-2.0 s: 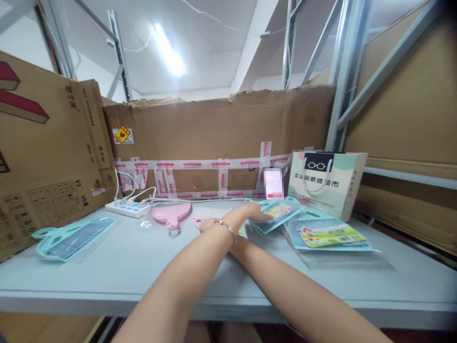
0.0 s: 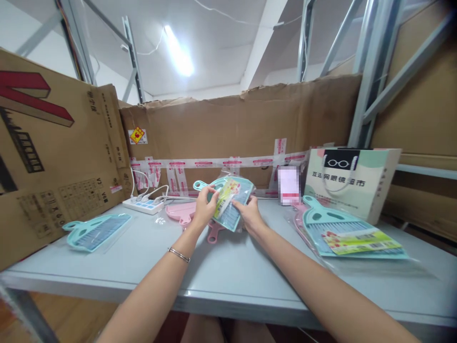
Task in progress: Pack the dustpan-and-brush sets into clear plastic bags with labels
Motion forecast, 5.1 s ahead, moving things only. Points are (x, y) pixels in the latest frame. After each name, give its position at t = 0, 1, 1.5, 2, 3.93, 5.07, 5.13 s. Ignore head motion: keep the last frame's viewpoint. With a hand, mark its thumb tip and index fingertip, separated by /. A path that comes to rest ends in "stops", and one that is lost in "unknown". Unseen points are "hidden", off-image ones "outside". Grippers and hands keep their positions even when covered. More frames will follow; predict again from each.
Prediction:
teal dustpan: (230, 198) (227, 199) (225, 208) (252, 186) (181, 191) (185, 207) (185, 207)
teal brush with blue bristles: (229, 202) (227, 201) (226, 208) (252, 189) (222, 195) (232, 212) (232, 212)
clear plastic bag: (228, 197) (225, 193) (216, 197) (183, 184) (170, 197) stops
green and yellow paper label: (226, 198) (235, 202) (234, 209) (254, 188) (245, 222) stops
left hand: (216, 191)/(215, 194) (211, 197)/(208, 201) (201, 188)/(200, 193) (166, 193)/(169, 193) (188, 195)/(184, 188) unknown
right hand: (231, 200)/(243, 195) (240, 198)/(246, 197) (239, 203)/(238, 196) (264, 188)/(269, 184) (229, 210)/(215, 203) unknown

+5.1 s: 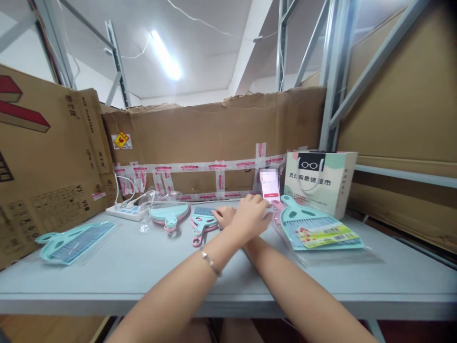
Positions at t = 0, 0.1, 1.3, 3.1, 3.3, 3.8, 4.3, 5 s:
teal dustpan: (314, 226) (314, 226) (313, 226) (275, 218) (275, 223) stops
teal brush with blue bristles: (311, 221) (311, 221) (311, 222) (277, 218) (277, 222) stops
clear plastic bag: (325, 239) (325, 239) (319, 235) (253, 198) (227, 196) (157, 202) stops
green and yellow paper label: (326, 234) (326, 234) (326, 240) (295, 233) (300, 232) (304, 235) (304, 235) (251, 183)

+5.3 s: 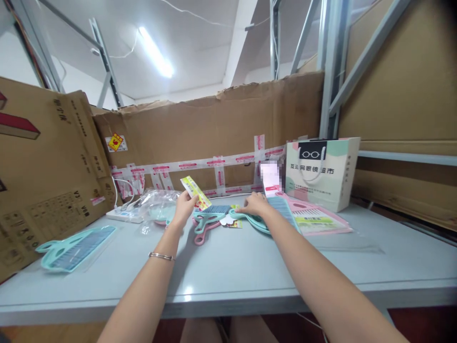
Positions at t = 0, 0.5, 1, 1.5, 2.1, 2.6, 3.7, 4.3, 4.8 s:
teal dustpan: (271, 215) (261, 213) (217, 208) (202, 199) (184, 195) hidden (158, 209) stops
teal brush with blue bristles: (275, 210) (262, 203) (221, 201) (213, 195) (226, 186) (223, 191) (213, 191) (196, 195) (208, 207)
green and yellow paper label: (196, 192) (210, 198) (220, 227) stops
left hand: (200, 194)/(199, 191) (216, 205)/(211, 199) (231, 204)/(230, 186) (212, 191)/(210, 178) (199, 186)/(196, 176) unknown
right hand: (234, 211)/(245, 206) (235, 195)/(243, 193) (220, 189)/(220, 179) (216, 193)/(216, 181) (232, 180)/(232, 178) (228, 181)/(228, 181) (207, 205)/(203, 205) (221, 189)/(220, 194) (232, 177)/(231, 186)

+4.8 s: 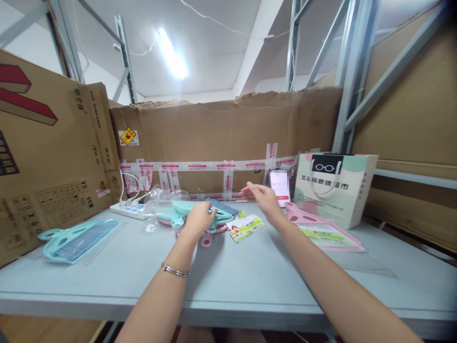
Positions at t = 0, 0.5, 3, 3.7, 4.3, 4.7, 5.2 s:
pink dustpan: (319, 231) (319, 231) (231, 201) (235, 195) (253, 186) (257, 185) (236, 201)
pink brush with white bristles: (315, 227) (315, 227) (230, 199) (233, 193) (253, 182) (256, 181) (235, 198)
clear plastic bag: (333, 244) (325, 240) (240, 199) (243, 190) (174, 190) (162, 204) (162, 204)
green and yellow paper label: (323, 235) (323, 235) (243, 201) (245, 196) (253, 202) (267, 223) (267, 223)
left hand: (214, 209)/(212, 211) (215, 197)/(218, 199) (195, 187)/(199, 189) (219, 199)/(211, 193) (173, 196)/(155, 197) (206, 191)/(200, 182) (222, 197)/(219, 185)
right hand: (247, 180)/(244, 190) (325, 230)/(343, 234) (249, 201)/(254, 201) (252, 200)/(250, 197) (265, 193)/(258, 191) (270, 191)/(271, 188) (252, 190)/(255, 180)

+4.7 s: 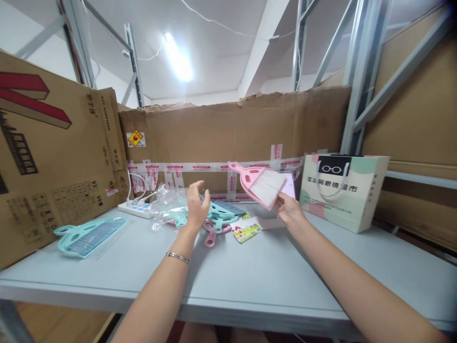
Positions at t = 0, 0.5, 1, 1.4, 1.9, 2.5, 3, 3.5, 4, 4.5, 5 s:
pink dustpan: (260, 186) (235, 201) (224, 187) (213, 192) (214, 197) (213, 193) (244, 238) (247, 239) (243, 239) (245, 240) (212, 194)
pink brush with white bristles: (259, 182) (235, 198) (260, 193) (257, 201) (268, 197) (267, 195) (241, 229) (243, 230) (240, 229) (242, 231) (208, 193)
left hand: (210, 191)/(204, 183) (225, 197)/(223, 186) (212, 190)/(209, 181) (194, 180)/(195, 177) (192, 179)/(198, 176) (197, 180)/(197, 177) (235, 198)/(237, 198) (237, 214)/(238, 207) (234, 208)/(227, 220) (239, 210)/(229, 223) (195, 190)/(197, 189)
right hand: (274, 193)/(275, 190) (256, 191)/(259, 182) (260, 191)/(261, 189) (256, 195)/(256, 191) (266, 189)/(265, 186) (264, 189)/(267, 193) (238, 207)/(242, 209) (244, 202)/(246, 203) (241, 209)/(238, 214) (238, 208)/(235, 214) (255, 233)/(258, 224)

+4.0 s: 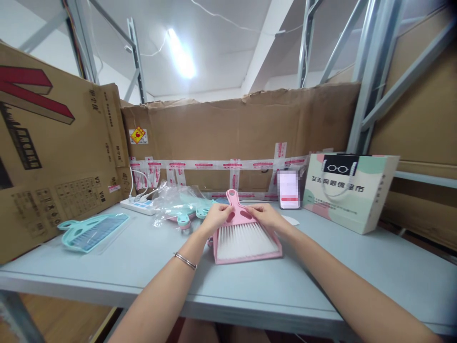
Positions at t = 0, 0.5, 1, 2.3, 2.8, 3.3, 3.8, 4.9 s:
green and yellow paper label: (248, 231) (248, 231) (248, 231) (254, 234) (255, 230) (256, 207) (246, 213) (247, 204)
pink dustpan: (245, 237) (247, 239) (214, 192) (207, 185) (212, 188) (219, 201) (233, 217) (242, 213)
pink brush with white bristles: (242, 228) (244, 229) (210, 191) (203, 183) (208, 185) (217, 198) (231, 211) (239, 208)
left hand: (236, 206)/(229, 219) (241, 208)/(231, 221) (197, 188)/(199, 187) (185, 186)/(194, 179) (189, 182)/(199, 176) (201, 184)/(203, 187) (224, 193)/(226, 197) (240, 206)/(229, 196)
right hand: (243, 207)/(240, 213) (240, 206)/(237, 212) (256, 232)/(260, 223) (255, 228)/(259, 224) (256, 235)/(260, 222) (254, 206)/(258, 207) (243, 205)/(252, 203) (259, 191)/(258, 193)

